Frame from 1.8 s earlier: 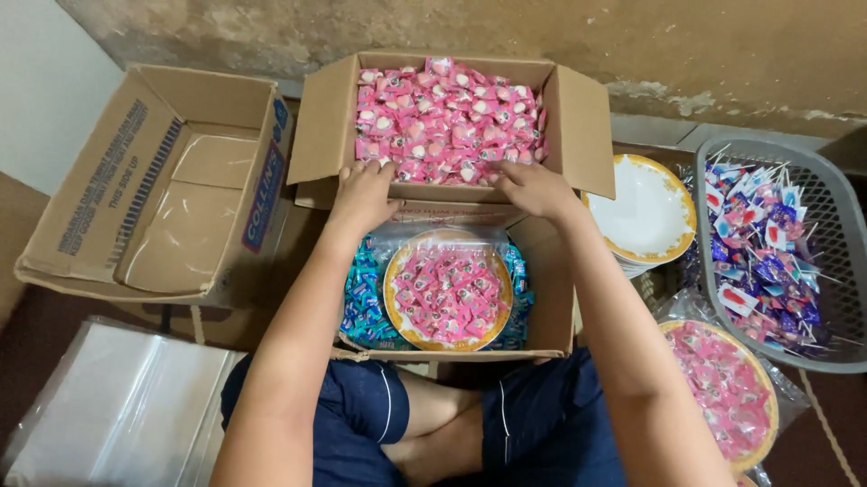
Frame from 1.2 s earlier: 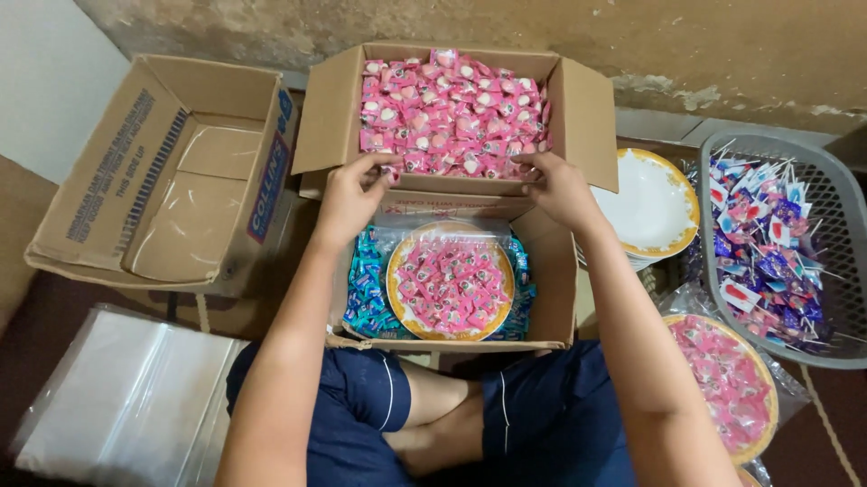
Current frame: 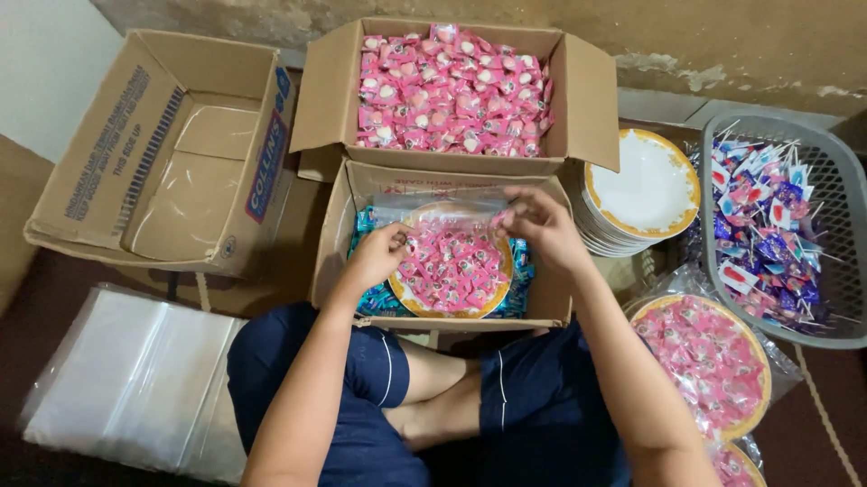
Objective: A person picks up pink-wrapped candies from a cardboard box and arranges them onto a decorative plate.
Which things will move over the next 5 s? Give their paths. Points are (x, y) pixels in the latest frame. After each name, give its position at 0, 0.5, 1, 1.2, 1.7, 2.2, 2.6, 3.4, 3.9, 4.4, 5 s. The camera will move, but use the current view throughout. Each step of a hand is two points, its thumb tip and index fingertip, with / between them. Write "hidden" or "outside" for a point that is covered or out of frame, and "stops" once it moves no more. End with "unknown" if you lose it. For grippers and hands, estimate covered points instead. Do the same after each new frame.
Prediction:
pink-wrapped candy: (503, 219) (489, 250) (479, 255) hidden hidden hidden hidden hidden hidden hidden hidden
pink-wrapped candy: hidden hidden hidden hidden hidden hidden (411, 162) (425, 254) hidden hidden hidden
pink-wrapped candy: hidden hidden hidden hidden hidden hidden (515, 164) (462, 254) hidden hidden hidden
left hand: (407, 254)/(416, 239) (409, 269)/(415, 250) (416, 268)/(411, 260) (417, 261)/(409, 255) (415, 182)/(397, 143) (404, 167)/(413, 149) (411, 177)/(411, 160) (423, 262)/(414, 257) (405, 253)/(404, 244) (401, 245)/(402, 231) (409, 231)/(405, 229)
right hand: (501, 224)/(505, 193) (484, 265)/(487, 243) (483, 267)/(476, 254) (481, 267)/(471, 253) (518, 166)/(513, 155) (499, 168)/(484, 150) (510, 173)/(522, 156) (469, 274)/(469, 260) (435, 271)/(428, 247) (437, 257)/(438, 239) (421, 295)/(417, 262)

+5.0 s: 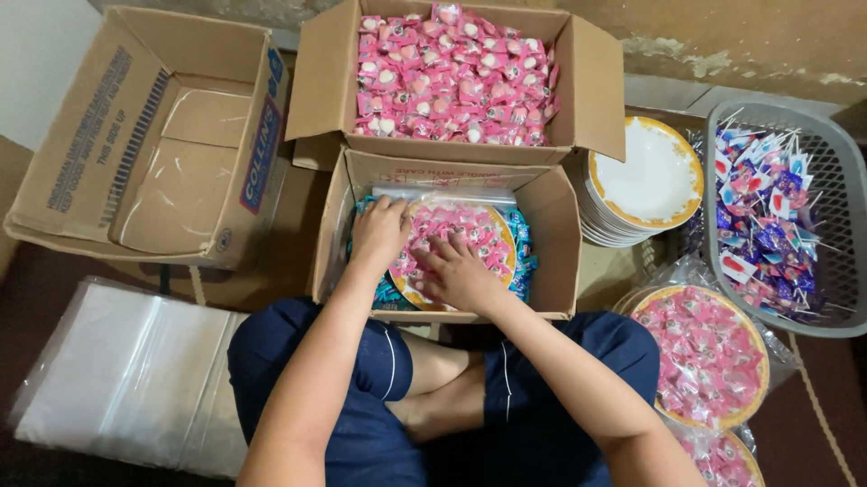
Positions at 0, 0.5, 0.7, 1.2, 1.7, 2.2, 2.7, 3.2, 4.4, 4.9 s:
left hand: (407, 221)/(403, 219) (409, 223)/(403, 221) (410, 225)/(404, 224) (397, 266)/(401, 231) (405, 255)/(397, 231) (401, 259)/(401, 246) (422, 277)/(430, 270) (427, 281)/(454, 281) (398, 173)/(402, 162) (413, 123)/(414, 127)
right hand: (420, 287)/(416, 253) (447, 280)/(441, 246) (445, 274)/(440, 240) (507, 281)/(508, 246) (493, 265)/(493, 237) (485, 289)/(480, 272) (474, 289)/(463, 276) (487, 288)/(463, 272) (523, 138)/(532, 113) (486, 124)/(489, 127)

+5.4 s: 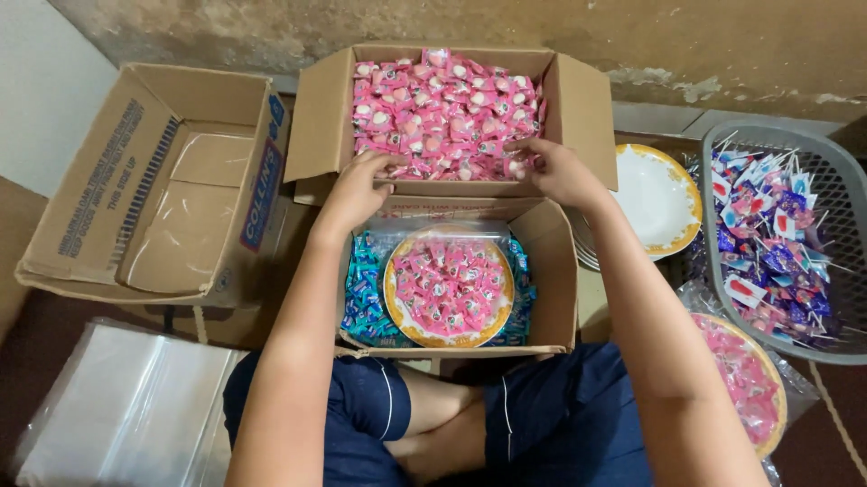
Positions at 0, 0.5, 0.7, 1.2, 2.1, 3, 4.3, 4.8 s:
pink-wrapped candy: (394, 169) (408, 209) (419, 248) (432, 312) (425, 302) hidden hidden hidden
pink-wrapped candy: (519, 165) (539, 152) (542, 161) (497, 309) (501, 302) hidden hidden hidden
pink-wrapped candy: hidden hidden hidden hidden hidden hidden (409, 167) (436, 292)
pink-wrapped candy: hidden hidden hidden hidden hidden hidden (507, 228) (496, 286)
left hand: (391, 192)/(404, 168) (412, 217)/(410, 190) (414, 260)/(410, 228) (424, 324)/(427, 327) (417, 320)/(419, 311) (403, 199)/(407, 189) (409, 190)/(411, 178) (434, 301)/(445, 291)
right hand: (524, 179)/(510, 151) (541, 161)/(543, 145) (544, 168)/(545, 153) (502, 320)/(499, 312) (506, 317)/(501, 304) (532, 198)/(535, 189) (517, 231)/(500, 218) (498, 305)/(495, 292)

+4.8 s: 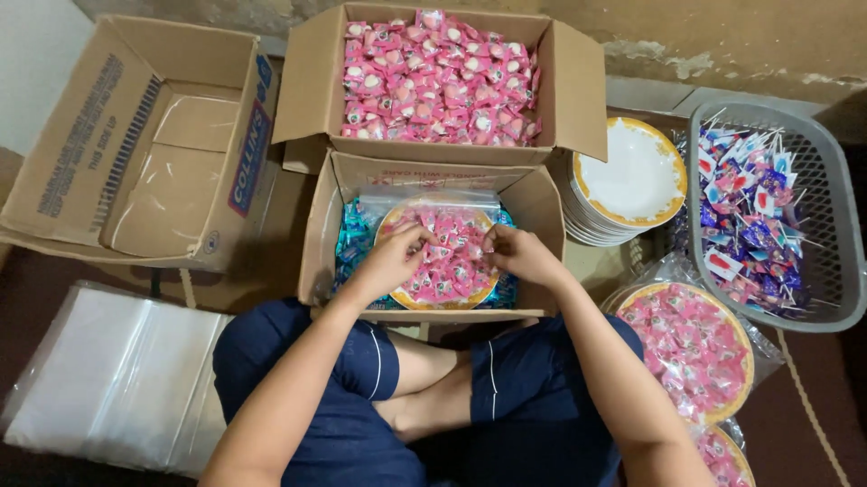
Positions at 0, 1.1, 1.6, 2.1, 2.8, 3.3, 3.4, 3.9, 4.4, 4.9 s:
pink-wrapped candy: hidden hidden hidden (387, 113) (413, 227) (409, 243) (411, 242) (413, 232) hidden hidden
pink-wrapped candy: hidden hidden hidden (502, 105) (475, 232) (459, 239) (457, 240) (457, 237) hidden hidden
left hand: (423, 257)/(434, 247) (394, 154)/(385, 149) (413, 127)/(395, 126) (390, 137)/(393, 122) (410, 245)/(417, 233) (404, 259)/(413, 252) (407, 258)/(413, 251) (392, 243)/(417, 236) (380, 181)/(387, 162) (416, 135)/(406, 128)
right hand: (485, 263)/(483, 252) (509, 141)/(525, 138) (481, 135)/(477, 127) (494, 121)/(494, 105) (492, 238)/(477, 235) (457, 258)/(456, 248) (460, 254)/(458, 244) (467, 247)/(463, 235) (512, 168)/(514, 162) (454, 132)/(452, 130)

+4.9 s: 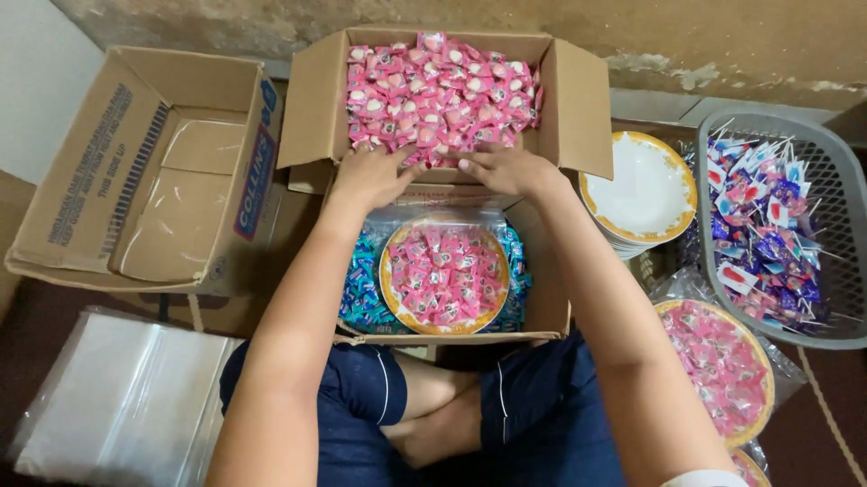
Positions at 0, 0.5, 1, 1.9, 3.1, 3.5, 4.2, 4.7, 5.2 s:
pink-wrapped candy: hidden hidden (375, 153) (411, 256) hidden hidden hidden hidden hidden
pink-wrapped candy: hidden hidden (536, 143) (485, 263) hidden hidden hidden hidden hidden
pink-wrapped candy: hidden hidden hidden hidden hidden hidden (385, 163) (401, 230) (407, 253)
pink-wrapped candy: hidden hidden hidden hidden hidden hidden (521, 140) (548, 134) (494, 239)
left hand: (421, 165)/(410, 155) (386, 180)/(397, 145) (369, 169)/(385, 142) (413, 271)/(412, 256) (399, 197)/(389, 170) (410, 191)/(411, 161) (389, 170)/(401, 153) (401, 241)/(397, 204) (414, 272)/(414, 253)
right hand: (460, 163)/(458, 159) (504, 176)/(495, 169) (533, 146)/(539, 118) (488, 272)/(484, 269) (512, 187)/(516, 177) (471, 157)/(477, 164) (516, 162)/(511, 129) (538, 151)/(577, 97) (504, 242)/(492, 239)

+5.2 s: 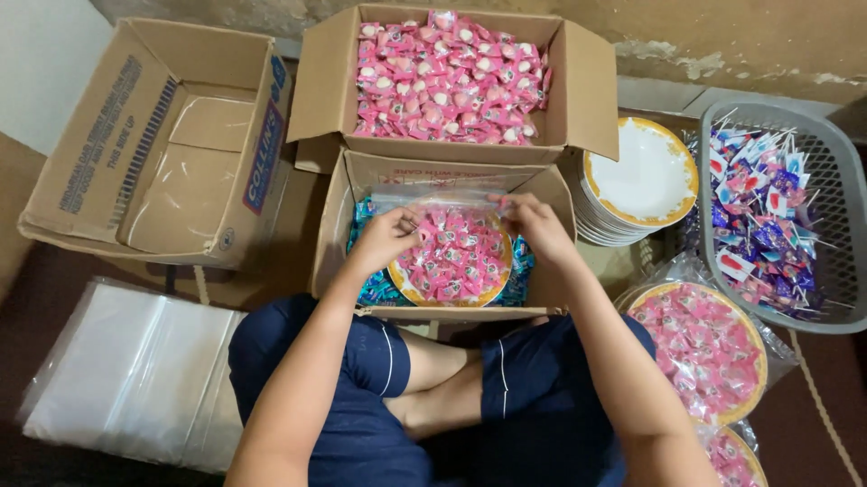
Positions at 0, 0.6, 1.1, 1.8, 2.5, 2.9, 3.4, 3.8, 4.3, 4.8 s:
pink-wrapped candy: (413, 223) (438, 242) hidden hidden hidden hidden hidden hidden hidden hidden
pink-wrapped candy: (499, 210) (474, 239) hidden hidden hidden hidden hidden hidden hidden hidden
pink-wrapped candy: hidden hidden hidden hidden (403, 115) (415, 149) (401, 238) (399, 239) hidden hidden
pink-wrapped candy: hidden hidden hidden hidden (515, 106) (512, 145) (501, 238) (503, 236) hidden hidden
left hand: (419, 242)/(419, 224) (427, 262)/(438, 252) (417, 231)/(427, 224) (428, 157)/(423, 119) (391, 128)/(409, 123) (404, 150)/(413, 136) (400, 251)/(395, 250) (400, 252)/(396, 249) (397, 265)/(394, 267) (389, 255)/(381, 264)
right hand: (508, 213)/(497, 210) (484, 254)/(470, 238) (493, 235)/(482, 218) (501, 127)/(499, 136) (510, 104)/(509, 111) (519, 126)/(519, 144) (504, 240)/(504, 237) (502, 247)/(503, 242) stops

